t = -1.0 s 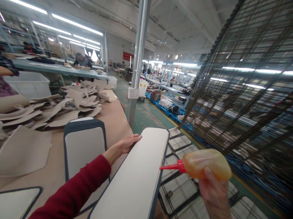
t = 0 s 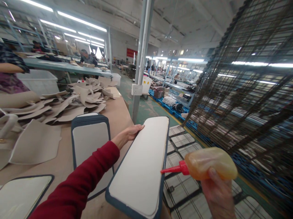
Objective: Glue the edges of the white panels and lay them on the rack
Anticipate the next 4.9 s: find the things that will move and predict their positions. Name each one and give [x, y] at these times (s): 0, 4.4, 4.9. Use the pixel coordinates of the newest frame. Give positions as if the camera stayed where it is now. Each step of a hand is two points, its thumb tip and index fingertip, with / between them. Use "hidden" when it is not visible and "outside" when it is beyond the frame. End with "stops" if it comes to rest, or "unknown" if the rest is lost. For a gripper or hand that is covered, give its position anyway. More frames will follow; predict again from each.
glue squeeze bottle with red nozzle: [208, 164] hidden [243, 149]
white panel with navy trim: [144, 161] [162, 143] [154, 151]
left hand: [146, 127]/[147, 129] [171, 133]/[170, 132] [167, 140]/[169, 141]

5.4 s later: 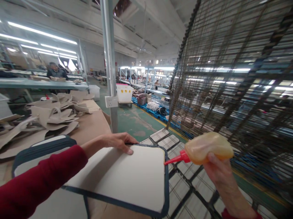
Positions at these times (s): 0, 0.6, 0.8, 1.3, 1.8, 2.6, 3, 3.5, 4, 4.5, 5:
glue squeeze bottle with red nozzle: [206, 150] [210, 160] [211, 163] [213, 166] [210, 164] [207, 162] [196, 159] [185, 161] [180, 165] [177, 167] [176, 171]
white panel with navy trim: [123, 175] [119, 175] [118, 174] [116, 171] [118, 166] [128, 172] [126, 173] [121, 177] [119, 179] [119, 174] [123, 163]
left hand: [135, 154]/[142, 154] [133, 155]/[140, 155] [132, 155]/[139, 153] [130, 152]/[139, 151] [130, 147]/[137, 147] [132, 149]/[137, 148] [128, 150]/[133, 149] [125, 149]/[129, 150] [123, 146]/[124, 149] [123, 141]/[124, 143] [125, 134]/[123, 138]
right hand: [207, 150]/[210, 139] [207, 165]/[207, 143] [210, 166]/[208, 147] [212, 170]/[208, 155] unknown

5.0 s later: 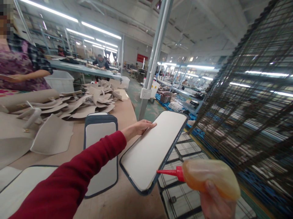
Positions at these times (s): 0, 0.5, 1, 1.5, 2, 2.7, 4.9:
glue squeeze bottle with red nozzle: [208, 177] [217, 164] [226, 151] [212, 163] [205, 166] [195, 169] [174, 171]
white panel with navy trim: [153, 149] [152, 142] [154, 151] [154, 150] [151, 147] [156, 148] [146, 148]
left hand: [160, 126]/[156, 128] [157, 122]/[152, 124] [162, 128]/[158, 130] [163, 127]/[158, 129] [160, 126]/[156, 129] [160, 132]/[157, 134] [147, 136]/[152, 131]

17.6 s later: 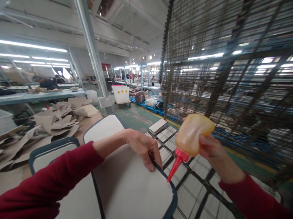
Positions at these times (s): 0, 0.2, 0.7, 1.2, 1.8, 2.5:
glue squeeze bottle with red nozzle: [192, 136] [187, 133] [165, 128] [162, 129] [164, 130] [169, 131]
white panel with navy trim: [126, 179] [122, 174] [109, 167] [105, 168] [102, 171] [96, 172]
left hand: [154, 178]/[164, 180] [147, 172]/[158, 174] [128, 166]/[141, 167] [126, 167]/[138, 167] [126, 168]/[135, 168] [125, 158]/[133, 162]
right hand: [199, 136]/[188, 122] [190, 131]/[185, 117] [167, 126]/[168, 121] [162, 125]/[163, 121] [165, 128]/[167, 124] [169, 131]/[173, 125]

